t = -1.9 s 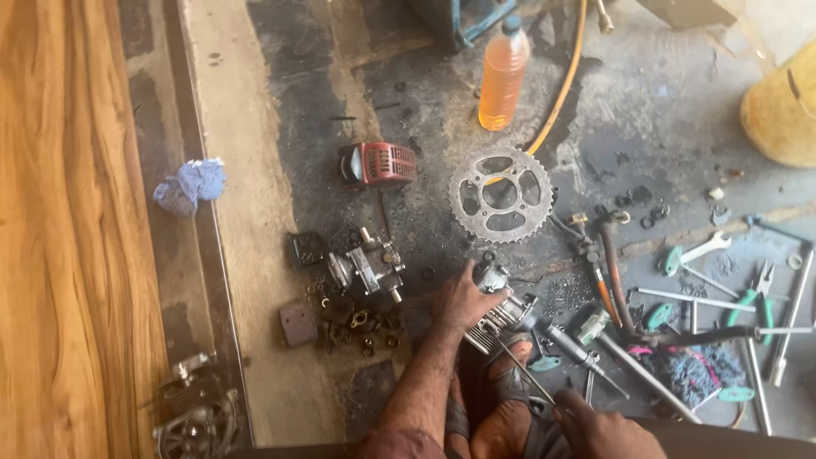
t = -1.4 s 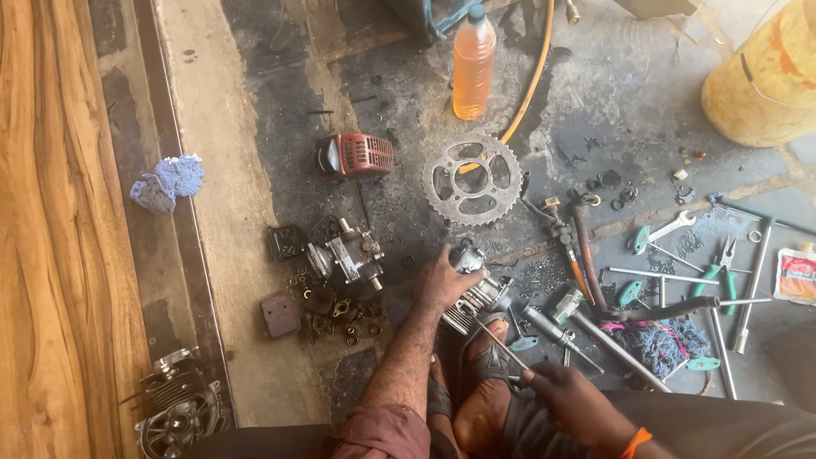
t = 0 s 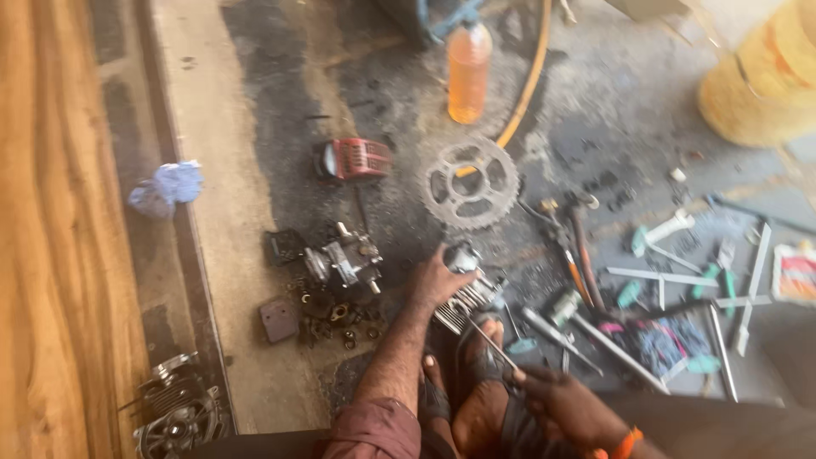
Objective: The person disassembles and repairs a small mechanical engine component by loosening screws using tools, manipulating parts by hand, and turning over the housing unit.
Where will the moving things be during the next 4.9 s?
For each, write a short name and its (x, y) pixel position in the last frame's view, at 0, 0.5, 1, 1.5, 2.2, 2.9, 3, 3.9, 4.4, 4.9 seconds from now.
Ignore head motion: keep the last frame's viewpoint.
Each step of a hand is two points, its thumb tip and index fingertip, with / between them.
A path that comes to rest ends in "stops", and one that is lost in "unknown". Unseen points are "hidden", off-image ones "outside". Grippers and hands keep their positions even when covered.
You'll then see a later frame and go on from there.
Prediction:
long screwdriver with dark handle: (509, 362) (521, 375) (537, 378) (518, 354) (560, 421) (528, 352) (524, 341) (559, 385) (540, 335) (532, 342)
right hand: (517, 381)/(509, 375) (537, 406)/(544, 390) (560, 413)/(559, 386) (521, 366)/(530, 375) (561, 414)/(570, 403) (531, 363)/(544, 372) (539, 362)/(545, 361) (574, 413)/(580, 392) (559, 359)/(555, 342) (548, 366)/(551, 356)

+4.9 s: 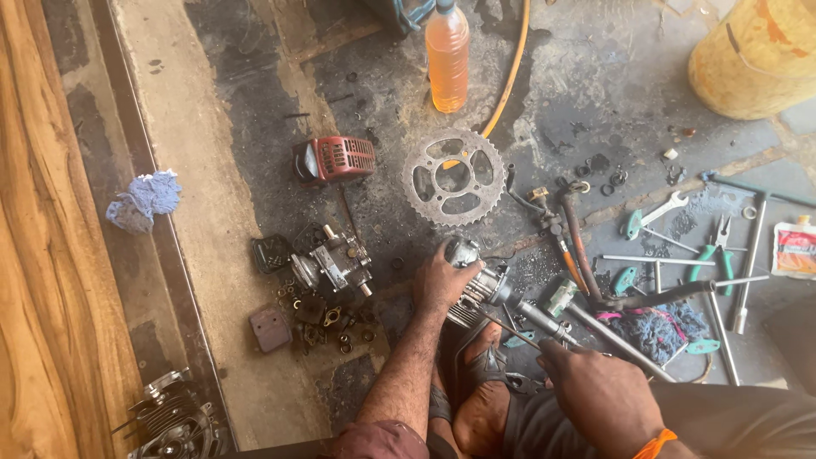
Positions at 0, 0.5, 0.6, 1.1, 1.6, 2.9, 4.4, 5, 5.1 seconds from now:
long screwdriver with dark handle: (533, 344) (531, 357) (526, 353) (523, 363) (536, 345) (547, 332) (528, 332) stops
left hand: (482, 268)/(445, 242) (483, 266)/(445, 240) (483, 269)/(445, 240) (483, 272)/(447, 240) (470, 260)/(430, 227) (463, 266)/(425, 247) stops
right hand: (551, 369)/(554, 358) (565, 397)/(544, 352) (553, 393)/(543, 353) (536, 391)/(544, 375) (553, 372)/(558, 350) (569, 353)/(571, 346) (540, 342)/(560, 351) (545, 347)/(555, 346) (543, 347)/(562, 351)

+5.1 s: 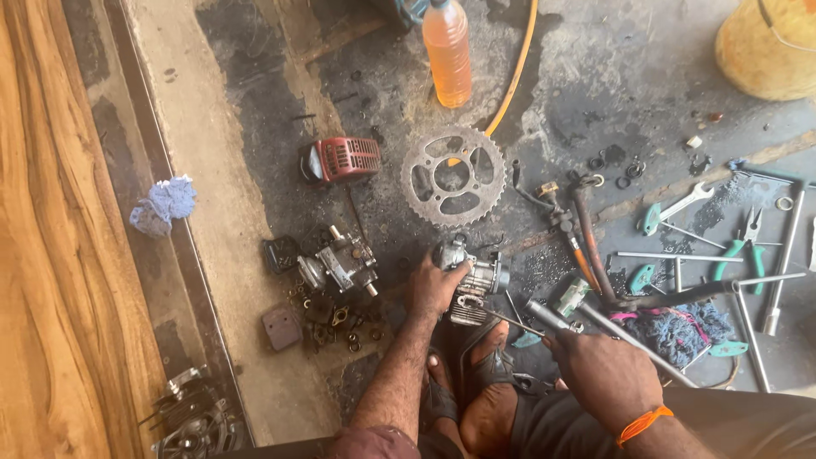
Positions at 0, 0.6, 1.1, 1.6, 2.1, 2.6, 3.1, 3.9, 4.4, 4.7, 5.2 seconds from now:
small finned silver engine block: (472, 283) (473, 280) (472, 281) (473, 278) (468, 285) (461, 284) (437, 292) (437, 296) (445, 304) stops
long screwdriver with dark handle: (537, 333) (532, 335) (537, 337) (546, 352) (522, 353) (600, 383) (574, 365) (564, 371) (532, 376) (532, 375) (528, 366)
left hand: (469, 265)/(429, 248) (473, 263)/(437, 243) (471, 266)/(431, 245) (471, 270)/(435, 249) (466, 270)/(432, 244) (451, 275)/(421, 254) (427, 294)/(419, 308) (427, 273)/(381, 276) (430, 288)/(385, 290) (436, 293)/(389, 287) (433, 294)/(383, 289)
right hand: (551, 349)/(571, 354) (541, 348)/(562, 357) (552, 356)/(570, 354) (558, 377)/(569, 372) (532, 364)/(538, 384) (605, 408)/(616, 397) (580, 392)/(586, 375) (573, 399)/(576, 381) (544, 408)/(539, 391) (544, 398)/(546, 381) (540, 391)/(549, 385)

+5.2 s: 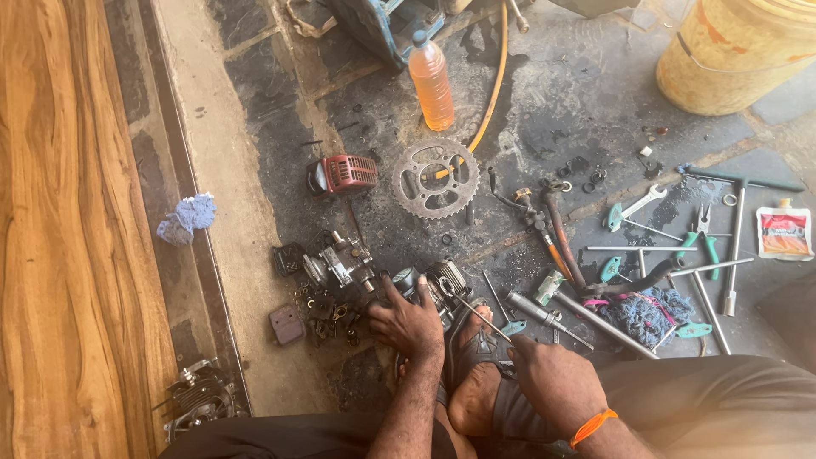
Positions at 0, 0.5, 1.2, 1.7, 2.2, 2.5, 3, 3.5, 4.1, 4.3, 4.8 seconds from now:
long screwdriver with dark handle: (504, 335) (501, 333) (489, 334) (495, 340) (485, 350) (498, 349) (498, 345) (484, 335) (488, 334) (488, 343) (483, 336)
left hand: (424, 281)/(382, 280) (436, 261)/(418, 257) (432, 266)/(420, 255) (434, 268)/(424, 262) (425, 266)/(415, 262) (412, 263)/(401, 267) (414, 265)/(400, 264) (416, 270)/(402, 266) stops
right hand: (513, 355)/(523, 353) (506, 343)/(515, 352) (492, 339)/(488, 357) (497, 350)/(500, 364) (498, 367)/(501, 375) (513, 369)/(508, 371) (510, 366)/(515, 365) (508, 366)/(502, 341) (494, 342)/(494, 339) (538, 331)/(522, 311) (506, 360)/(502, 345)

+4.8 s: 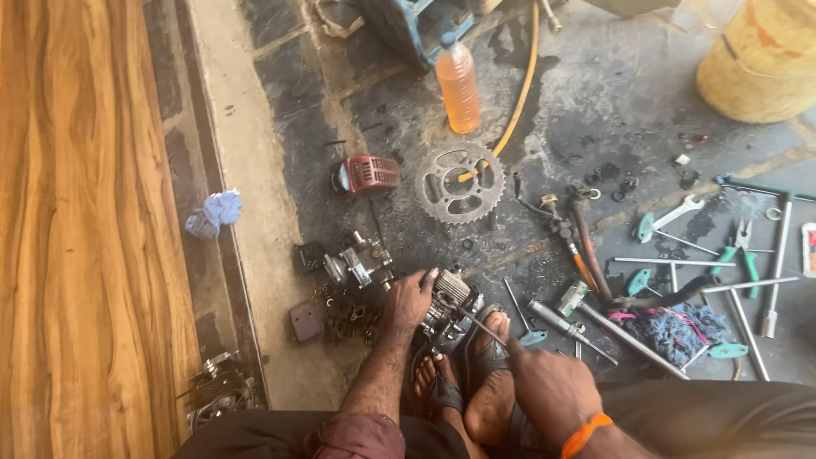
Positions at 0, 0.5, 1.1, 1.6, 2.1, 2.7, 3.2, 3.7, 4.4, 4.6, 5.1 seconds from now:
long screwdriver with dark handle: (504, 343) (497, 331) (534, 376) (511, 344) (501, 341) (502, 344) (500, 335) (499, 332) (499, 328) (498, 328) (504, 337)
right hand: (527, 369)/(522, 353) (522, 351)/(513, 329) (549, 399)/(554, 377) (520, 364)/(530, 355) (505, 359)/(519, 357) (515, 373)/(511, 368) (511, 340)/(503, 367) (510, 338)/(512, 360) (503, 331)/(505, 358) (503, 331)/(507, 354) (509, 362)/(527, 355)

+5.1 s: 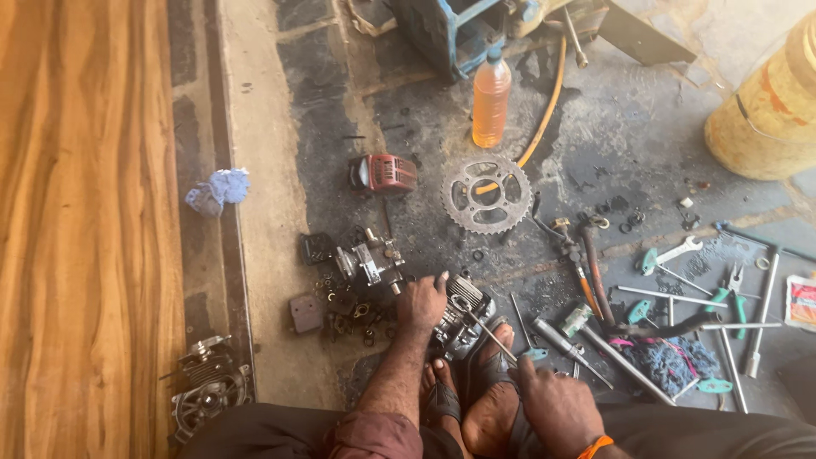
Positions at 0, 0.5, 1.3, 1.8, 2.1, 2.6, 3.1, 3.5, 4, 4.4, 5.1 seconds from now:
long screwdriver with dark handle: (511, 356) (558, 404) (502, 365) (480, 342) (478, 366) (476, 349) (508, 363) (496, 339) (503, 359) (518, 371) (528, 368)
left hand: (443, 276)/(432, 285) (431, 289)/(424, 300) (437, 278)/(421, 299) (441, 276)/(424, 299) (441, 275)/(424, 300) (443, 280)/(425, 295) (450, 282)/(425, 281) (451, 283)/(425, 282) (458, 282)/(429, 278) stops
right hand: (517, 381)/(533, 375) (560, 424)/(561, 411) (510, 377)/(509, 394) (482, 357)/(483, 360) (472, 381)/(471, 367) (477, 364)/(476, 374) (521, 385)/(516, 368) (509, 357)/(511, 355) (510, 388)/(499, 364) (529, 392)/(538, 374) (538, 390)/(547, 381)

